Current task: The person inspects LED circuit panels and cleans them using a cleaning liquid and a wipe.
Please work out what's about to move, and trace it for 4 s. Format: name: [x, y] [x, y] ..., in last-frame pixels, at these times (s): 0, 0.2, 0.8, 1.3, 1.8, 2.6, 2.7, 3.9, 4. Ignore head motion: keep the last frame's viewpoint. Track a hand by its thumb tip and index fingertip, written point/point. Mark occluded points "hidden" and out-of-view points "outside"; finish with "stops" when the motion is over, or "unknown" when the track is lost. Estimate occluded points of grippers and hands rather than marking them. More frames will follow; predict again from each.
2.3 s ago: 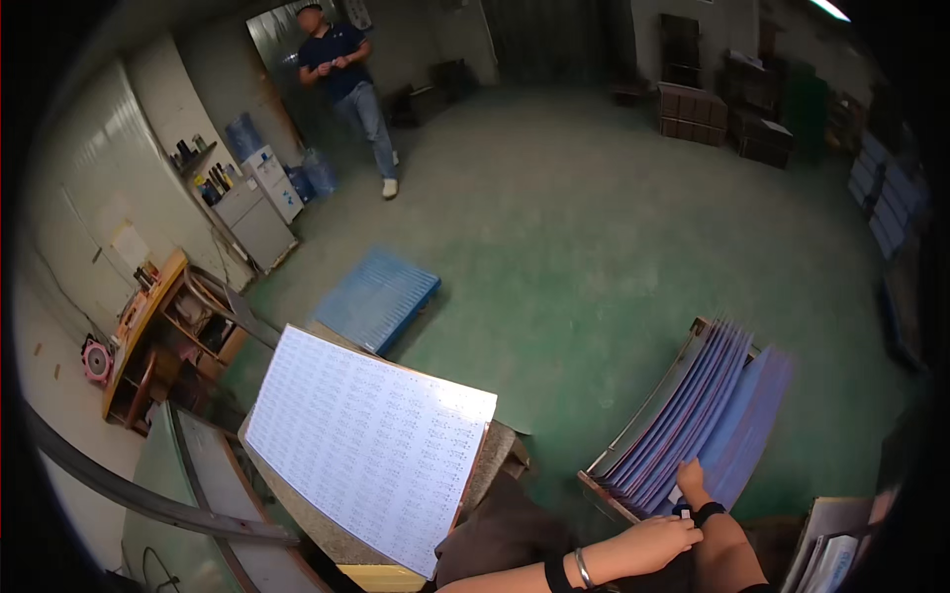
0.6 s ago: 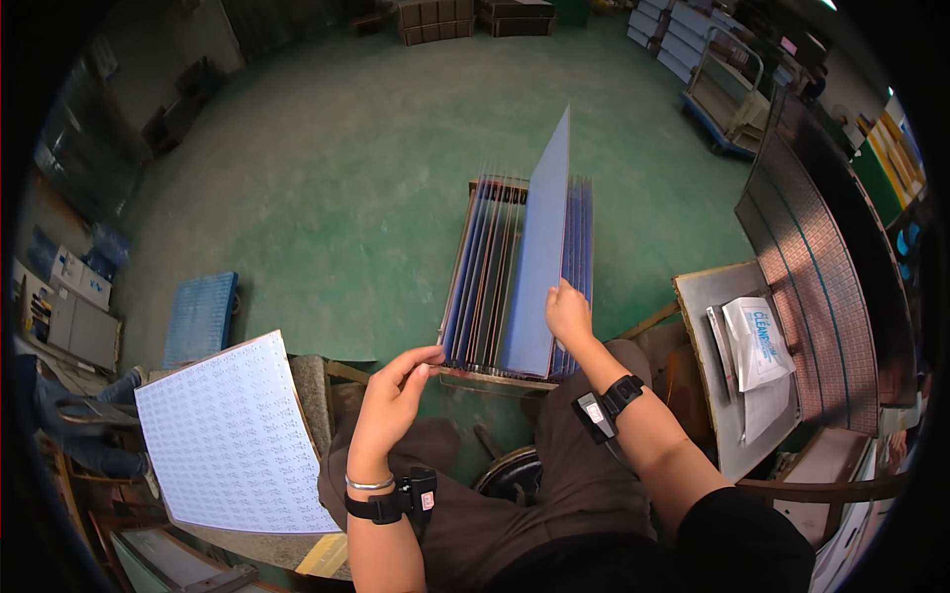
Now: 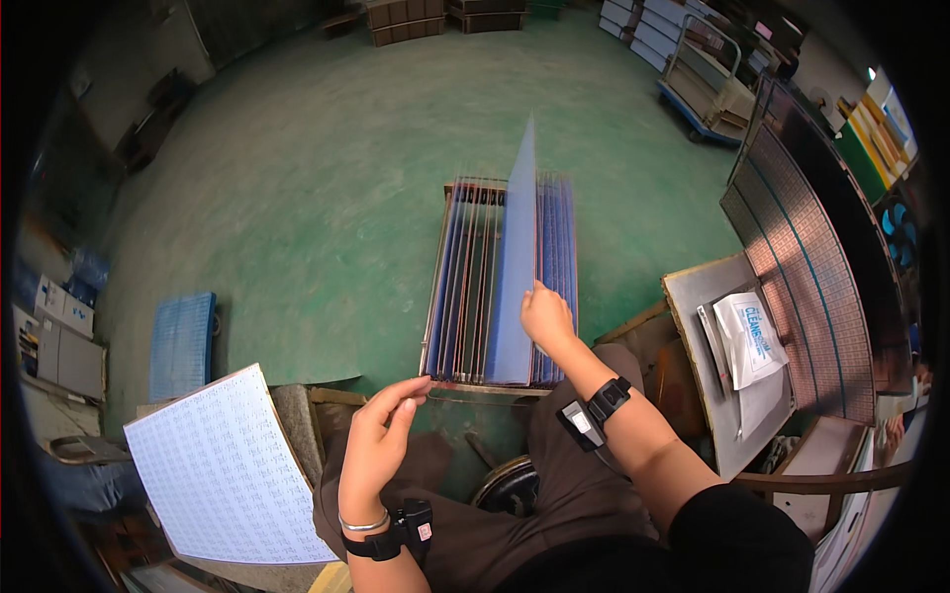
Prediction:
pale blue LED circuit panel: [515, 267] [517, 264] [505, 273] hidden hidden [535, 293] stops
small white wipe: hidden hidden [519, 332] [613, 305] hidden hidden hidden hidden hidden
right hand: [529, 293]/[535, 287] [529, 288]/[535, 282] [507, 286]/[512, 286] [628, 296]/[631, 273] [730, 354]/[742, 329] outside outside [648, 495]/[632, 499] [638, 492]/[620, 495]

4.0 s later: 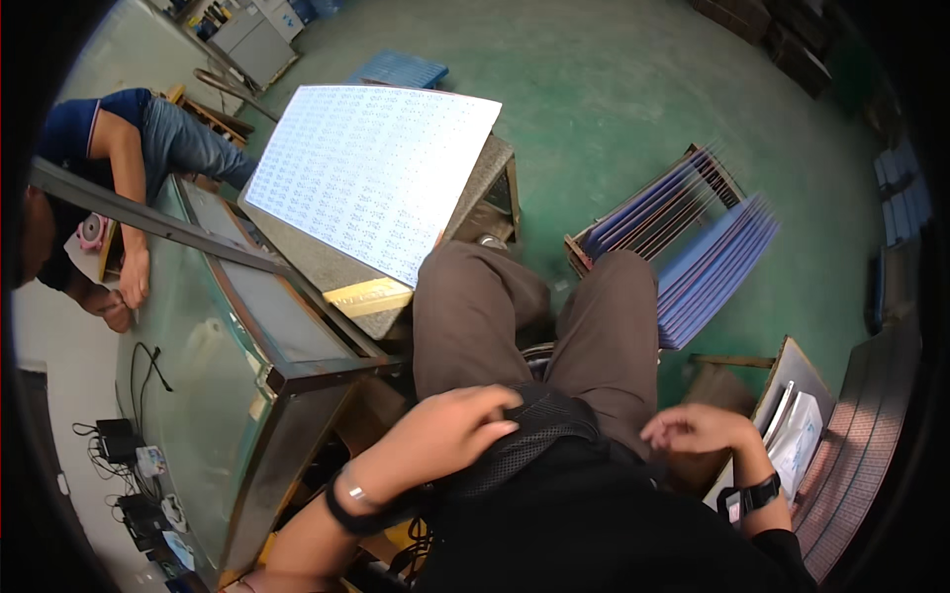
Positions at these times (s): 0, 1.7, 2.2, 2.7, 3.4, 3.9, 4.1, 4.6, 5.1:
small clear plastic bag: hidden hidden hidden hidden hidden hidden hidden [446, 400] [414, 355]
left hand: [509, 437]/[510, 415] [425, 521]/[411, 504] [441, 491]/[440, 469] [453, 448]/[442, 444] [450, 451]/[443, 447] [461, 455]/[451, 451] [451, 455]/[441, 451] [452, 466]/[447, 458] [371, 425]/[375, 406]
right hand: [662, 445]/[646, 437] [469, 488]/[465, 482] [624, 441]/[605, 431] [520, 485]/[486, 458] [475, 466]/[487, 459] [484, 461]/[495, 461] [481, 487]/[483, 479] [452, 414]/[451, 430] [418, 396]/[410, 402]

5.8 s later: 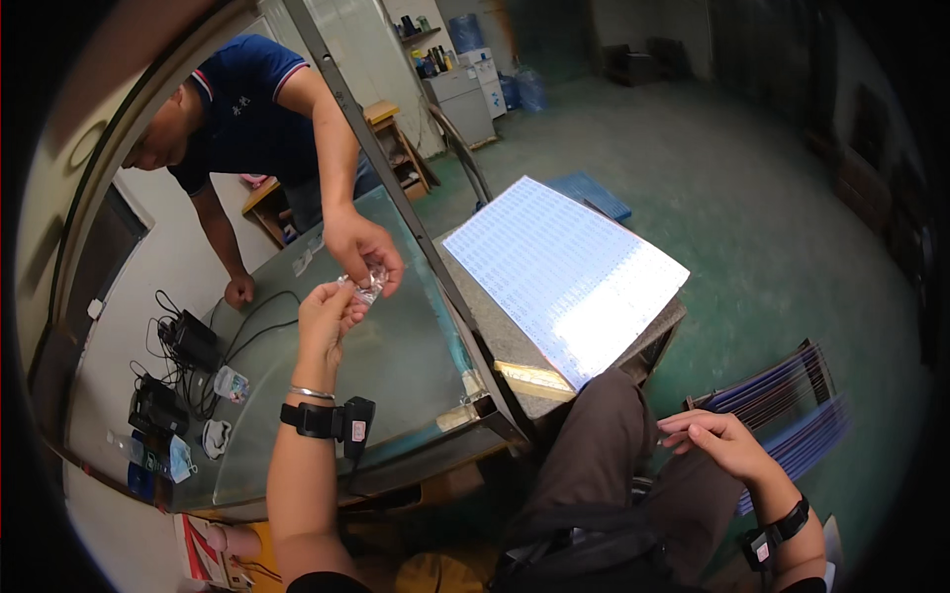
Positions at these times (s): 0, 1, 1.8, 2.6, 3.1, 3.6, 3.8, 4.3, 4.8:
small clear plastic bag: [365, 285] [297, 210] [297, 210] [297, 210] [297, 210] [297, 210] [297, 210] hidden hidden
left hand: [348, 282]/[349, 286] [556, 537]/[547, 521] [594, 540]/[585, 528] [598, 536]/[590, 526] [599, 530]/[588, 524] [571, 511]/[568, 501] [467, 509]/[469, 499] outside unknown
right hand: [690, 426]/[667, 428] [676, 548]/[663, 524] [673, 549]/[680, 532] [683, 526]/[684, 528] [671, 513]/[673, 516] [672, 503]/[670, 507] [662, 496]/[660, 502] [588, 508]/[585, 502] [431, 426]/[391, 436]

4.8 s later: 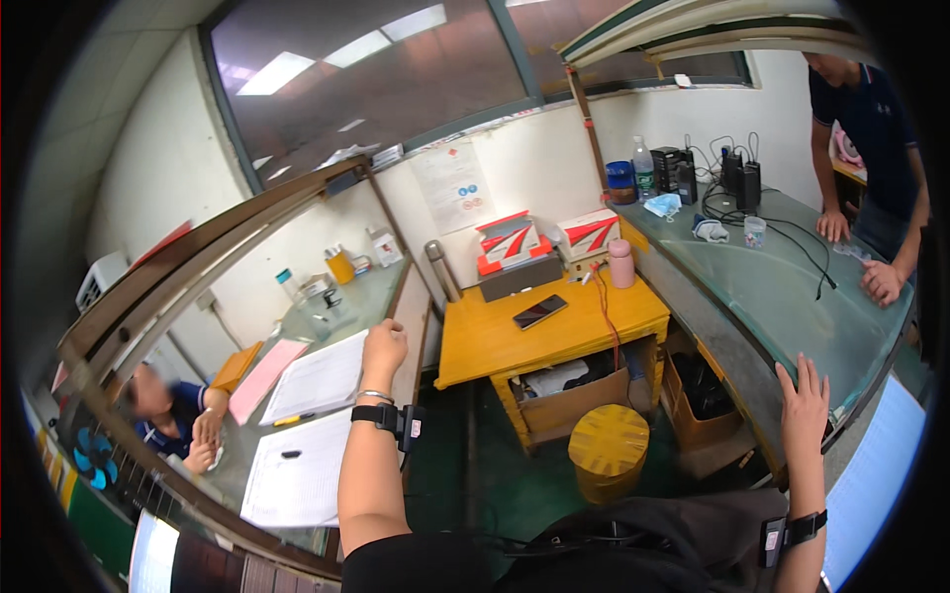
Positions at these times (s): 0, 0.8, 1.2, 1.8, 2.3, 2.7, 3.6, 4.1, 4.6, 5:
black pen: hidden hidden hidden hidden [283, 266] [391, 253] [725, 243] [829, 217] stops
left hand: [405, 333]/[401, 330] [307, 432]/[297, 431] [313, 387]/[310, 384] [347, 322]/[347, 318] [317, 311]/[314, 313] [297, 357]/[281, 340] [731, 253]/[733, 260] [793, 231]/[793, 248] [682, 485]/[685, 491] [682, 518]/[702, 517]
right hand: [793, 398]/[786, 367] [786, 395]/[778, 365] [791, 398]/[783, 367] [799, 399]/[788, 371] [796, 403]/[788, 370] [796, 397]/[787, 369] [778, 407]/[775, 369] [776, 406]/[776, 367] [758, 548]/[764, 528] [698, 580]/[710, 563]

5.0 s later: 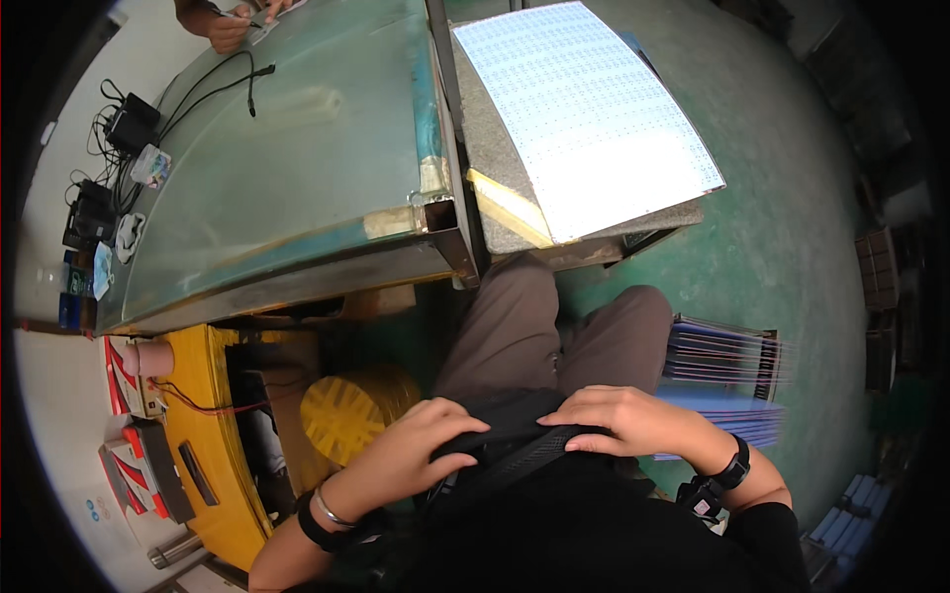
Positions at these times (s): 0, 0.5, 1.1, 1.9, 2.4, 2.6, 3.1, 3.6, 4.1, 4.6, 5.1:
pale blue LED circuit panel: [712, 405] [712, 405] [712, 405] [712, 405] [712, 405] [712, 405] [712, 405] [695, 397] [740, 407] [833, 401] [829, 316]
left hand: [471, 461]/[480, 427] [484, 456]/[498, 439] [491, 473]/[479, 461] [424, 476]/[421, 468] [375, 470]/[379, 472] [443, 439]/[453, 440] [669, 469]/[670, 465] [648, 389]/[640, 390] [644, 348]/[641, 357] [688, 381]/[701, 374] [726, 323]/[739, 295]
right hand: [573, 448]/[553, 420] [593, 442]/[577, 423] [566, 437]/[565, 431] [519, 457]/[521, 437] [557, 429]/[551, 416] [681, 345]/[677, 333] [701, 368]/[699, 373] [688, 381]/[697, 385] [747, 441]/[748, 434] [792, 507]/[797, 485] [779, 443]/[787, 419]

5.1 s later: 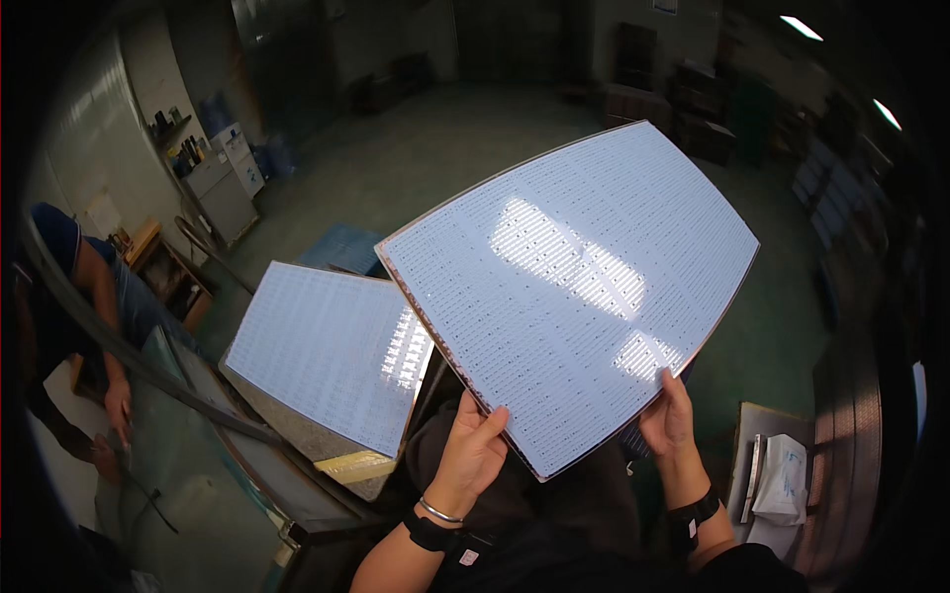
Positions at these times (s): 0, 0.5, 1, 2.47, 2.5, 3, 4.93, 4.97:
pale blue LED circuit panel: [572, 289] [578, 337] [568, 347] [565, 334] [564, 338] [554, 349] [607, 351] [605, 350]
left hand: [504, 409]/[497, 377] [458, 423]/[451, 391] [451, 424]/[443, 394] [432, 424]/[432, 393] [432, 424]/[430, 393] [421, 431]/[420, 402] [357, 405]/[363, 396] [357, 404]/[364, 395]
right hand: [669, 369]/[656, 348] [739, 347]/[729, 334] [736, 354]/[726, 341] [743, 354]/[727, 341] [742, 353]/[727, 339] [738, 356]/[724, 343] [745, 402]/[730, 400] [744, 403]/[730, 402]

